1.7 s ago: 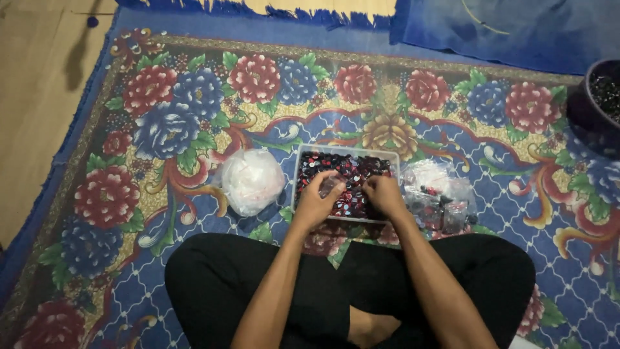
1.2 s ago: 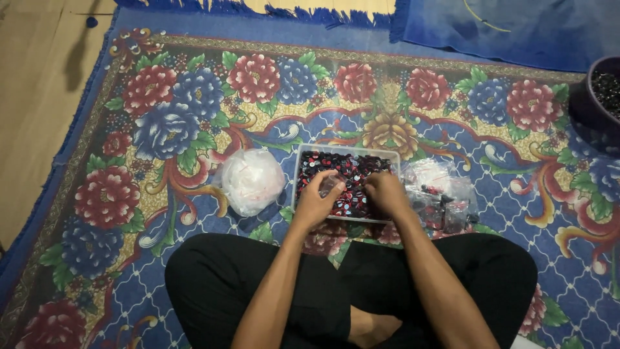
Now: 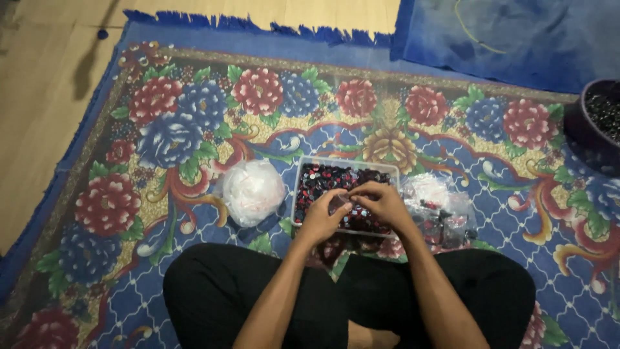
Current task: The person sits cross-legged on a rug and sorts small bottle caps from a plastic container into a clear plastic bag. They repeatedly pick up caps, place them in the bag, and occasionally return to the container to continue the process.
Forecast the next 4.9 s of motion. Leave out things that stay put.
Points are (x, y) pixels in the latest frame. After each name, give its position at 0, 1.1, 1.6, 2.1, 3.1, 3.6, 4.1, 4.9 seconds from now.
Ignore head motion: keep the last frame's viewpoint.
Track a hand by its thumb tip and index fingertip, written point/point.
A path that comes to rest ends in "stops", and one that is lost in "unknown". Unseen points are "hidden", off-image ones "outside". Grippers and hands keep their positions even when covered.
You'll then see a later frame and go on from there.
small clear plastic bag: (338, 205) (328, 198) (330, 198) (339, 204) (331, 197) stops
left hand: (351, 205)/(347, 191) (342, 197)/(338, 186) (344, 200)/(340, 188) (351, 207)/(348, 193) (344, 196)/(342, 185) stops
right hand: (353, 202)/(348, 194) (377, 193)/(374, 189) (371, 199)/(371, 196) (353, 201)/(351, 193) (363, 190)/(360, 184) (377, 183)/(376, 180) (379, 193)/(378, 188) (376, 194)/(379, 187)

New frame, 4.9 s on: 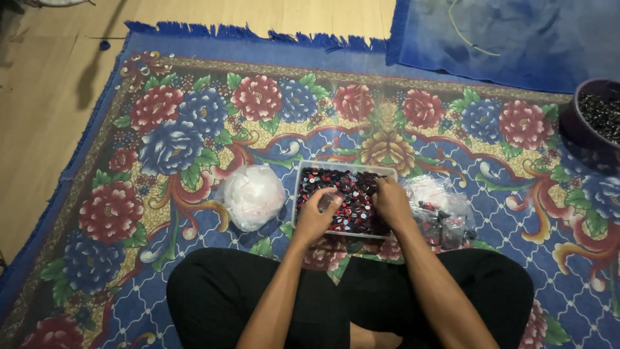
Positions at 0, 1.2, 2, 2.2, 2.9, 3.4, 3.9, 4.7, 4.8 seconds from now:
right hand: (375, 197)/(377, 190) (353, 204)/(350, 194) (371, 181)/(371, 175) (375, 185)/(376, 182) (377, 206)/(377, 203) (375, 205)/(377, 199) stops

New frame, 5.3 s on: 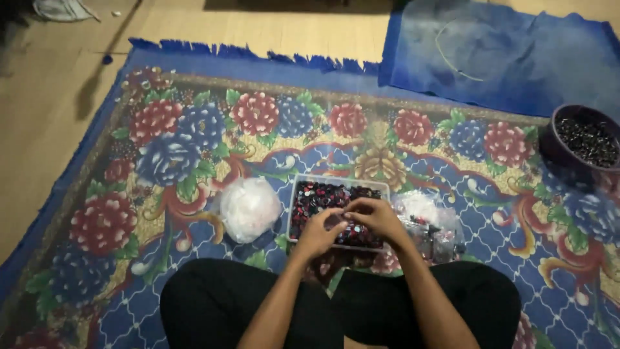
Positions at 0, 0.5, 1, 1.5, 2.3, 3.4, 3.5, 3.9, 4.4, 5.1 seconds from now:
small clear plastic bag: (334, 222) (323, 213) (322, 213) (323, 214) (327, 217) stops
left hand: (347, 226)/(343, 213) (336, 216)/(335, 204) (336, 213)/(333, 202) (339, 213)/(335, 202) (338, 219)/(335, 206) (339, 217)/(337, 204) (339, 217)/(336, 204) (339, 217)/(337, 205) stops
right hand: (346, 220)/(342, 210) (362, 200)/(362, 197) (355, 221)/(353, 218) (351, 222)/(348, 216) (348, 208)/(346, 202) (348, 218)/(347, 213) (348, 218)/(348, 213) (349, 215)/(348, 212) (351, 210)/(349, 205) (347, 211)/(343, 205)

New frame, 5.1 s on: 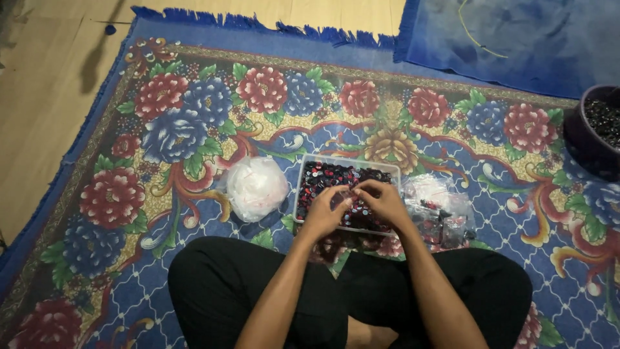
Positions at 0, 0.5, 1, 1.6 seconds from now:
left hand: (350, 202)/(349, 190) (343, 193)/(344, 183) stops
right hand: (355, 193)/(352, 187) (359, 192)/(358, 189) (352, 205)/(352, 202) (348, 206)/(353, 202)

